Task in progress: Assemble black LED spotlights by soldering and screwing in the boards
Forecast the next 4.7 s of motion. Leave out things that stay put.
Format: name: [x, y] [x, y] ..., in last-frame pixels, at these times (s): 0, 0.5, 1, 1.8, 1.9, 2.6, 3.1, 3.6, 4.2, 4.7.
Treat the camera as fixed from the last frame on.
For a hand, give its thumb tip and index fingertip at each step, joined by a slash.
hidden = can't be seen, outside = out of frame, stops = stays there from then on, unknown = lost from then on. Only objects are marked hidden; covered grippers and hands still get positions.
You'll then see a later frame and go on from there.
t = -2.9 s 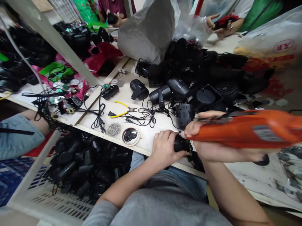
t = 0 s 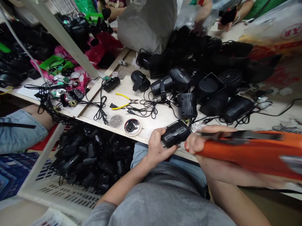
black spotlight housing cover: [176, 133] [173, 131] [172, 131] [168, 131] [168, 131] [208, 127] [213, 127] stops
black spotlight housing base shell: [177, 140] [175, 139] [173, 138] [166, 140] [166, 140] [167, 132] [166, 131] stops
black power cord: hidden hidden hidden hidden hidden hidden hidden hidden [155, 152] [152, 158]
left hand: [176, 144]/[166, 130] [173, 146]/[163, 129] [175, 146]/[162, 131] [164, 143]/[159, 129] [164, 143]/[159, 129] [170, 142]/[158, 128] [171, 141]/[156, 126] [171, 142]/[158, 128] [143, 153]/[142, 147] [141, 151]/[146, 149]

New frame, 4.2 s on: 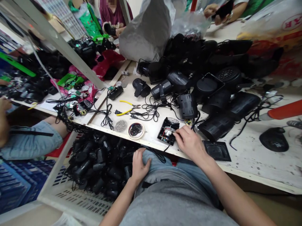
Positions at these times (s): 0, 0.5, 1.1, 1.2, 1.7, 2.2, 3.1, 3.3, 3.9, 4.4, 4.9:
black power cord: [159, 156] [157, 162] [140, 121] [144, 120] [147, 124] stops
left hand: [148, 157]/[147, 150] [146, 154]/[151, 152] [130, 109]/[136, 110] [133, 109]/[142, 107] [167, 142]/[167, 142] [175, 143]/[163, 139] [175, 143]/[164, 136] [175, 142]/[164, 135] [174, 140]/[162, 128] stops
right hand: [175, 133]/[175, 135] [176, 133]/[177, 137] [178, 131]/[179, 135] [179, 131]/[180, 135] [177, 132]/[178, 135] [174, 131]/[174, 134] [179, 137]/[174, 130] [178, 132]/[176, 133] [175, 130]/[175, 134] stops

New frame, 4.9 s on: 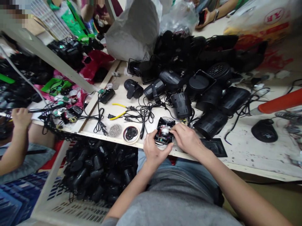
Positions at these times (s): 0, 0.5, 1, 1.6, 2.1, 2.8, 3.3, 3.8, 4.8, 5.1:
black spotlight housing base shell: [165, 131] [165, 130] [162, 129] [165, 124] stops
LED module with round lens and wired board: [165, 131] [165, 130] [165, 130] [187, 141] [213, 145] [213, 147] [212, 146] [211, 149] stops
left hand: [170, 140]/[157, 130] [171, 142]/[157, 130] [167, 140]/[157, 134] [163, 142]/[161, 139] [163, 139]/[166, 138] [193, 157]/[199, 156] [222, 160]/[209, 155] [214, 161]/[208, 162] [215, 163]/[210, 162] [214, 163]/[211, 163]
right hand: [172, 130]/[172, 134] [172, 130]/[172, 134] [173, 130]/[173, 133] [196, 143]/[196, 145] [222, 153]/[219, 151] [232, 158]/[228, 155] unknown

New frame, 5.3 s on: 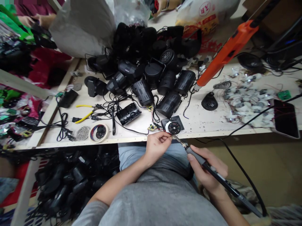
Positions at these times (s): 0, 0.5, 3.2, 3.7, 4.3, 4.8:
gray and black soldering iron: [209, 168] [204, 170] hidden [186, 153] [173, 144] [176, 147]
left hand: [173, 138]/[173, 139] [173, 138]/[172, 139] [172, 70]/[168, 71] [157, 126]/[157, 124] [152, 133]/[154, 129] [157, 130]/[158, 130]

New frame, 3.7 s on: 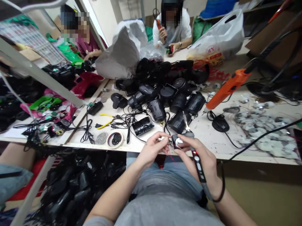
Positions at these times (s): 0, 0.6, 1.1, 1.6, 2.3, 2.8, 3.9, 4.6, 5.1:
gray and black soldering iron: [197, 162] [186, 155] [189, 158] [200, 173] [217, 196] [212, 190] [209, 186] [217, 193] [216, 192]
small white motor with wires: [164, 138] [163, 144] [163, 142] [169, 152] [170, 151] [172, 151] stops
left hand: [171, 138]/[170, 138] [165, 144]/[167, 141] [171, 142]/[171, 142] [177, 150]/[177, 153] [175, 149]/[176, 151] [176, 149]/[176, 153] stops
right hand: [180, 149]/[180, 138] [169, 143]/[174, 135] [174, 144]/[175, 136] unknown

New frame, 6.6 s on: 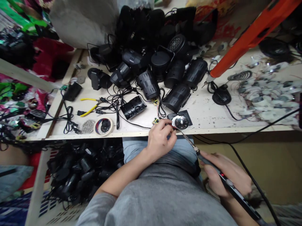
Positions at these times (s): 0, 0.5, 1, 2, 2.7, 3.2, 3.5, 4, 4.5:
orange electric screwdriver: [250, 38] [250, 38] [250, 38] [250, 38] [250, 38] [289, 42] [298, 63] [268, 100] hidden
gray and black soldering iron: [222, 177] [254, 134] [298, 74] stops
small white motor with wires: [169, 134] [169, 132] [164, 129] hidden hidden hidden hidden hidden hidden
left hand: [174, 129]/[174, 134] [175, 130]/[175, 133] [152, 132]/[151, 128] [179, 129]/[180, 106] [178, 129]/[181, 112] [186, 131]/[181, 115] [187, 131]/[181, 115] [186, 130]/[181, 116] [182, 124]/[177, 121]

